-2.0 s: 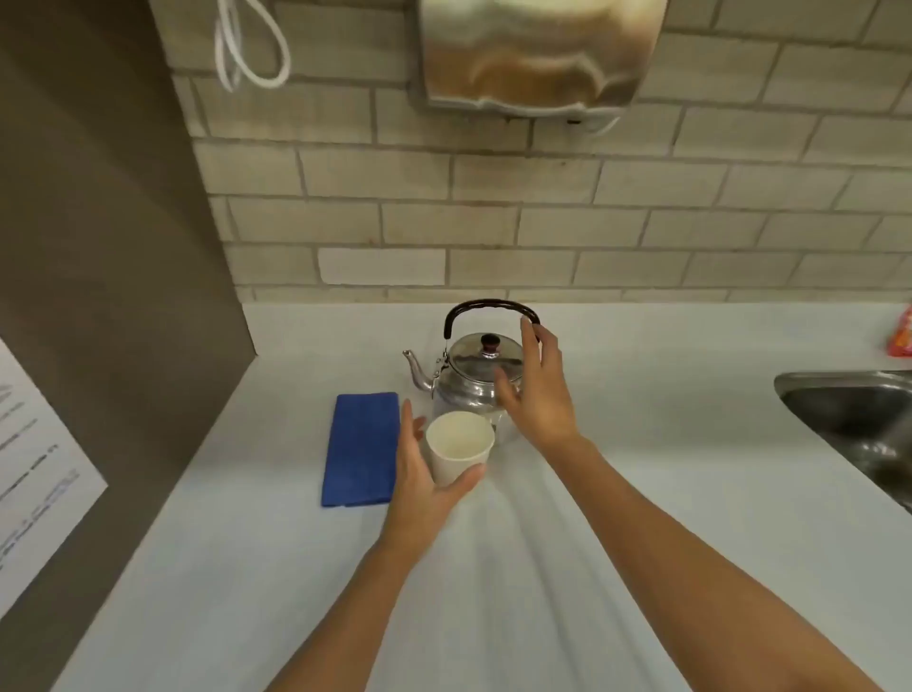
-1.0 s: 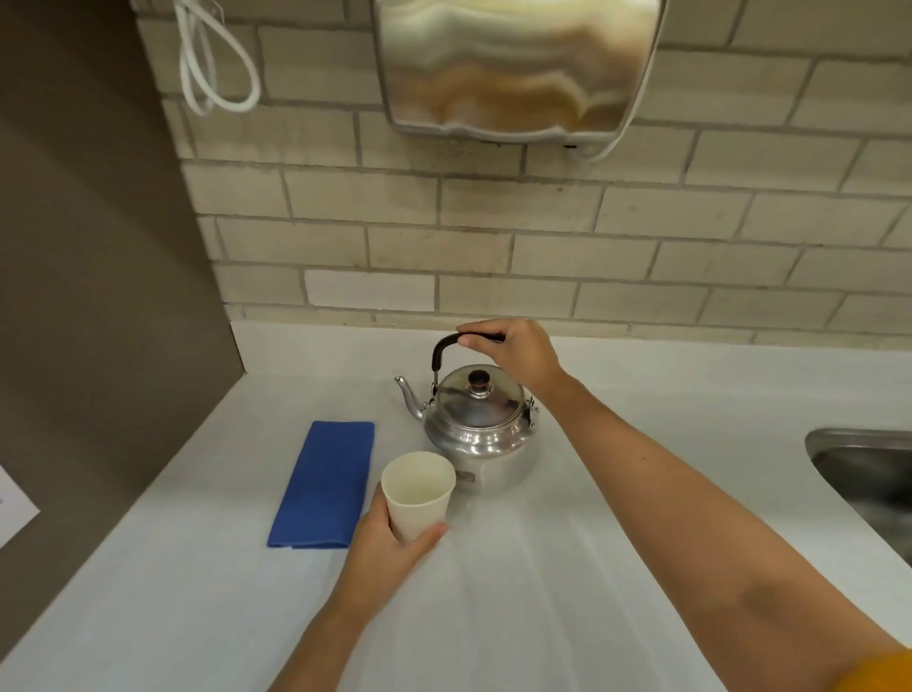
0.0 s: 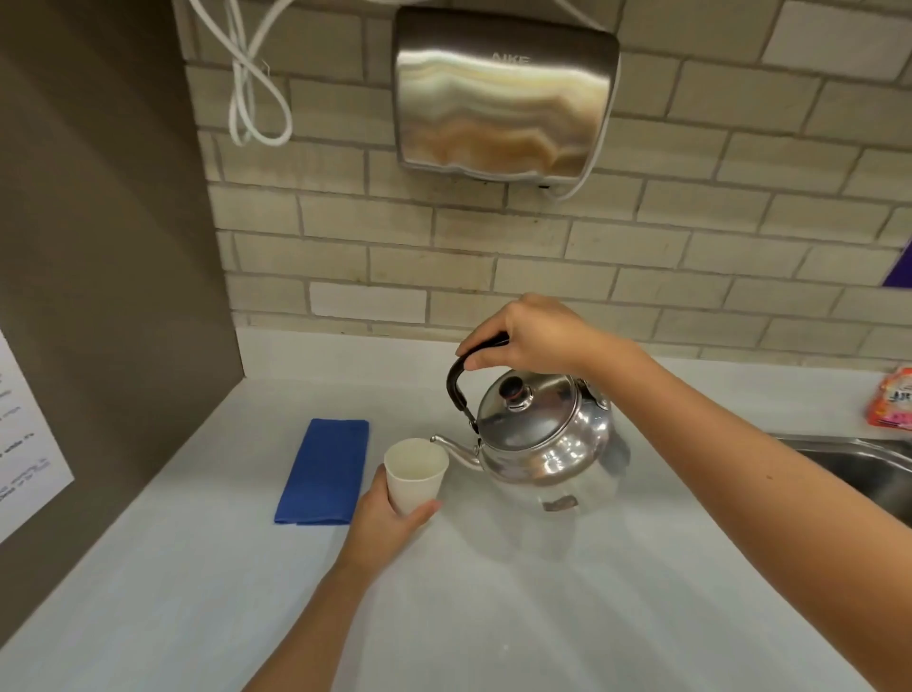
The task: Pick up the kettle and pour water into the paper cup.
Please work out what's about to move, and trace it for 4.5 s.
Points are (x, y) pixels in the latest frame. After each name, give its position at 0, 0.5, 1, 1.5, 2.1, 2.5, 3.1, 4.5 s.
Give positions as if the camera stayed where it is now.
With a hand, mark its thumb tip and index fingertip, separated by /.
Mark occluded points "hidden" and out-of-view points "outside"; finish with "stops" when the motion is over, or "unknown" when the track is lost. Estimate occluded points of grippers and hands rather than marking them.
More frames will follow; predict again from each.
steel kettle with black handle: (543, 435) (562, 419) (563, 421) (564, 423) (565, 421) (567, 419) (562, 419) (546, 429)

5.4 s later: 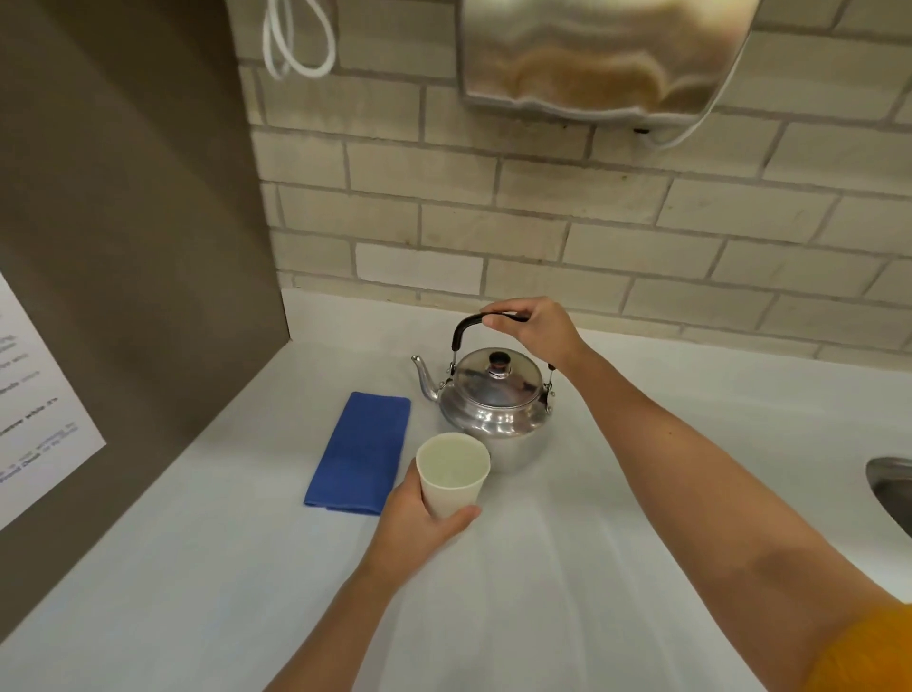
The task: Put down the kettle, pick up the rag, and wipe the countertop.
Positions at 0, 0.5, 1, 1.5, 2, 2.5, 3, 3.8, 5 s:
folded blue rag: (361, 452) (361, 452) (364, 451) (318, 484) (345, 644) (591, 613) (545, 595) (618, 486) (553, 645)
left hand: (480, 510)/(445, 453) (477, 517)/(442, 452) (350, 439)/(359, 419) (332, 462)/(346, 431) (358, 611)/(349, 548) (619, 582)/(579, 529) (587, 559)/(552, 510) (657, 468)/(642, 438) (586, 614)/(560, 552)
right hand: (481, 320)/(480, 314) (503, 314)/(506, 282) (548, 543)/(548, 512) (543, 532)/(552, 495) (566, 557)/(570, 517) (690, 551)/(683, 511) (698, 548)/(693, 506) (702, 555)/(691, 527) (633, 525)/(630, 498)

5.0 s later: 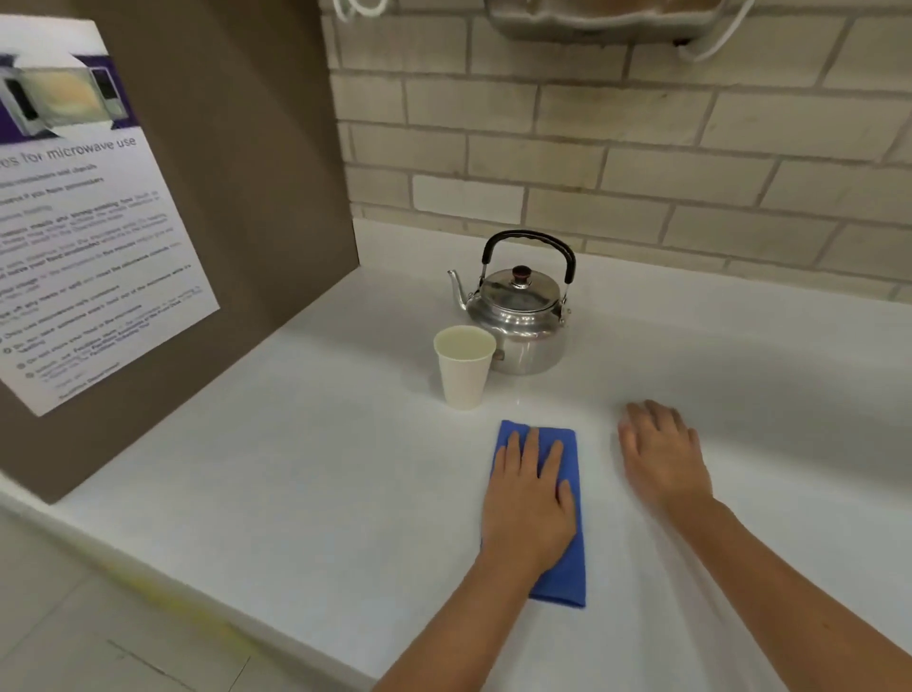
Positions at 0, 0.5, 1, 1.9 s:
folded blue rag: (537, 508) (384, 460) (388, 371) (378, 361)
left hand: (562, 477)/(551, 432) (408, 432)/(398, 397) (409, 354)/(411, 329) (400, 343)/(405, 321)
right hand: (627, 424)/(632, 405) (542, 422)/(554, 404) (540, 422)/(554, 402) (543, 394)/(555, 379)

